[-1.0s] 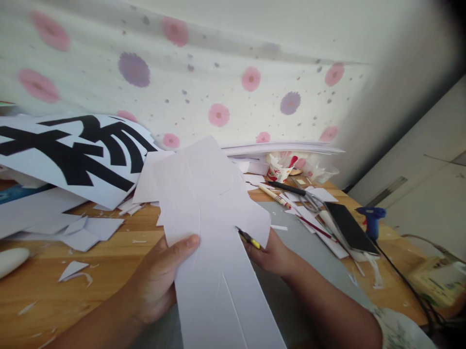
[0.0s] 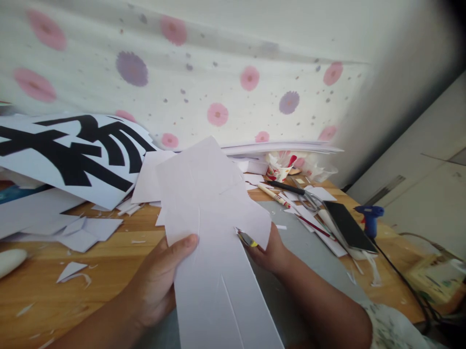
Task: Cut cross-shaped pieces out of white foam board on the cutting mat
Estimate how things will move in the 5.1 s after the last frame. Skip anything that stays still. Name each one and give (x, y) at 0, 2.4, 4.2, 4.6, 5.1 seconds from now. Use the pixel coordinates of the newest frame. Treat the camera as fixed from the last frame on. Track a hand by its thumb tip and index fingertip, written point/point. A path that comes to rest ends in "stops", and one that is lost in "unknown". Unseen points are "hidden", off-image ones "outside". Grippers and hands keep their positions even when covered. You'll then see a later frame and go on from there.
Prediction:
notched white foam board: (211, 235) (215, 234) (198, 216) (199, 217) (198, 222)
yellow utility knife: (253, 243) (256, 235) (263, 210) (261, 215) (266, 211)
left hand: (206, 244)/(210, 224) (210, 242)/(208, 220) (205, 230)/(197, 220) (211, 233)/(203, 222) (209, 227)/(200, 218)
right hand: (243, 236)/(238, 239) (240, 228)/(239, 233) (236, 221)/(249, 199) (241, 233)/(242, 200) (241, 219)/(249, 203)

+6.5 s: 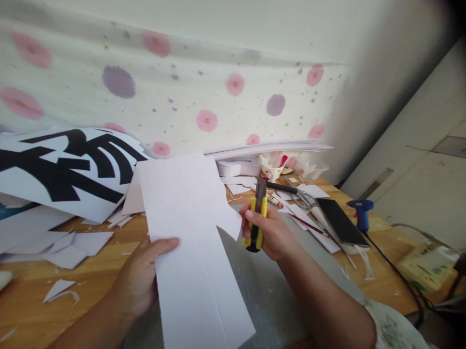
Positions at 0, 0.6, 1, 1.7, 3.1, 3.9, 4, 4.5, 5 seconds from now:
notched white foam board: (193, 242) (191, 260) (131, 268) (215, 252) (223, 264) (223, 269) stops
yellow utility knife: (257, 215) (283, 216) (237, 282) (313, 250) hidden (255, 338) (255, 339) outside outside
left hand: (186, 239)/(182, 229) (200, 246)/(193, 235) (137, 244)/(150, 235) (214, 250)/(212, 230) (197, 319)/(224, 267) (198, 305)/(223, 270) (198, 306)/(223, 270) (198, 302)/(223, 269) (198, 302)/(224, 269)
right hand: (244, 212)/(243, 215) (271, 202)/(270, 203) (222, 255)/(220, 265) (303, 260)/(297, 235) unknown

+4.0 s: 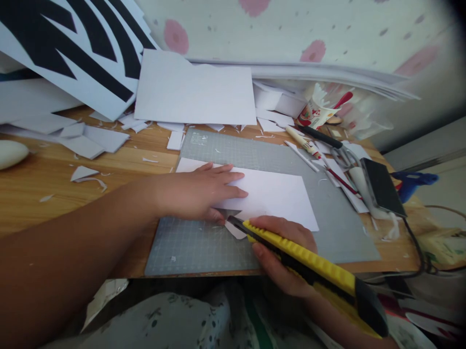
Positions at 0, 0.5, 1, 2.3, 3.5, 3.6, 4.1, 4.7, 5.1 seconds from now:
notched white foam board: (245, 197) (246, 197) (247, 197) (236, 195) (241, 194) (243, 194) (251, 204) (251, 204) (241, 195)
yellow utility knife: (306, 265) (305, 274) (305, 279) (366, 269) (310, 166) stops
black utility knife: (320, 136) (320, 136) (320, 136) (320, 136) (309, 128) (311, 127) (267, 191) (293, 206) (351, 234)
left hand: (218, 219)/(244, 197) (217, 216)/(244, 197) (218, 216)/(244, 197) (219, 222)/(236, 194) (208, 206)/(237, 188) (212, 204)/(238, 184) (266, 170)/(263, 166) (257, 159)/(255, 178) (236, 184)/(242, 177)
right hand: (258, 243)/(250, 230) (257, 246)/(248, 234) (261, 249)/(249, 234) (324, 233)/(318, 213) (311, 131)/(315, 126) (313, 128)/(317, 123) (285, 193)/(268, 169) (264, 216)/(272, 147) (282, 221)/(288, 206)

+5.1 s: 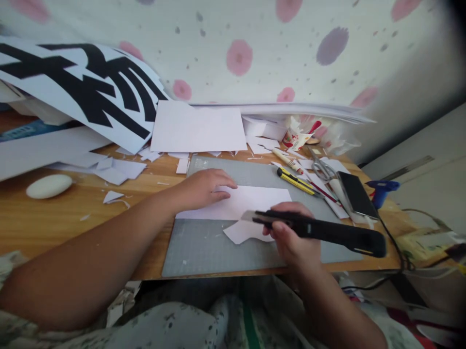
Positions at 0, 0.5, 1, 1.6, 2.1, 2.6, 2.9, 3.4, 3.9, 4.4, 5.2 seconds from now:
black utility knife: (320, 230) (253, 220) (242, 217) (251, 222) (264, 227) (271, 231) (269, 231) (261, 243) (249, 218) (262, 217) (250, 232)
thin white foam sliver: hidden hidden hidden hidden hidden (232, 239) (232, 239) (226, 240) (214, 237) stops
left hand: (233, 198)/(237, 193) (219, 229)/(239, 208) (222, 229)/(240, 212) (221, 231)/(242, 215) (222, 231)/(242, 214) (221, 231)/(242, 213) (220, 229)/(241, 213) (224, 223)/(240, 212) (221, 232)/(240, 213) (222, 232)/(241, 207) (218, 223)/(239, 205)
right hand: (266, 222)/(271, 210) (247, 236)/(244, 229) (243, 238)/(239, 230) (248, 245)/(242, 235) (260, 256)/(251, 242) (263, 259)/(256, 246) (264, 259)/(257, 245) (250, 261)/(244, 251) (256, 249)/(252, 237) (252, 236)/(252, 225) (242, 245)/(240, 232)

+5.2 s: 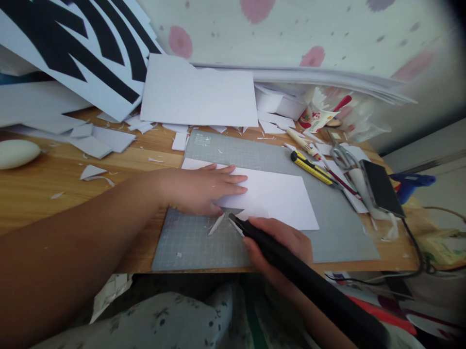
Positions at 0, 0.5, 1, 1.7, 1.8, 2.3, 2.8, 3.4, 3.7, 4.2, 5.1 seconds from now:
notched white foam board: (247, 195) (247, 195) (247, 195) (250, 195) (250, 196) (235, 218) (263, 208) (250, 208) (243, 208) (240, 212) (241, 212)
black utility knife: (309, 283) (332, 275) (336, 289) (356, 248) (359, 244) (374, 259) (390, 198) (328, 186) (330, 195) (338, 200) (341, 196)
left hand: (219, 210)/(244, 191) (230, 216)/(245, 192) (227, 217)/(244, 193) (224, 209)/(241, 180) (224, 210)/(242, 183) (237, 221)/(226, 192) (296, 310)/(323, 283) (260, 240)/(266, 195) (261, 245)/(268, 200) (255, 243)/(268, 202) (259, 241)/(269, 205)
right hand: (248, 240)/(247, 226) (265, 240)/(262, 230) (264, 248)/(258, 239) (297, 248)/(290, 241) (303, 242)/(296, 235) (320, 233)/(316, 218) (353, 182)/(339, 179) (291, 180)/(289, 168) (286, 184)/(284, 171) (289, 189)/(285, 174) (296, 188)/(289, 178)

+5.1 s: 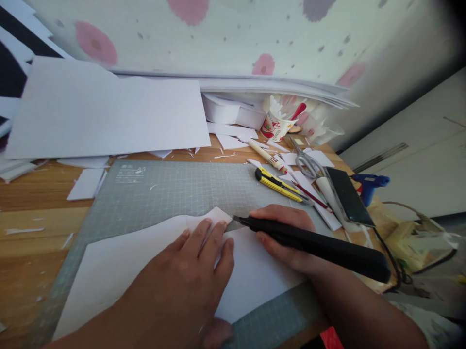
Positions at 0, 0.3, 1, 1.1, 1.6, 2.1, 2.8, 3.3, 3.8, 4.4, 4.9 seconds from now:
notched white foam board: (195, 274) (195, 273) (194, 274) (194, 274) (193, 274) (192, 275) (200, 272) (204, 292) (178, 342) (91, 205) hidden
black utility knife: (313, 245) (314, 236) (310, 239) (310, 240) (316, 242) (315, 233) (307, 223) (316, 216) (326, 268) outside (329, 248)
left hand: (221, 320)/(235, 251) (214, 323)/(233, 247) (225, 316)/(230, 245) (226, 314)/(231, 245) (223, 314)/(232, 246) (225, 312)/(230, 246) (210, 257)/(223, 229) (206, 236)/(215, 223) (206, 243)/(207, 223) unknown
right hand: (260, 233)/(248, 223) (258, 225)/(252, 213) (254, 228)/(246, 214) (255, 227)/(247, 215) (258, 225)/(252, 215) (259, 224)/(254, 212) (258, 221)/(252, 209) (264, 206)/(265, 192) unknown

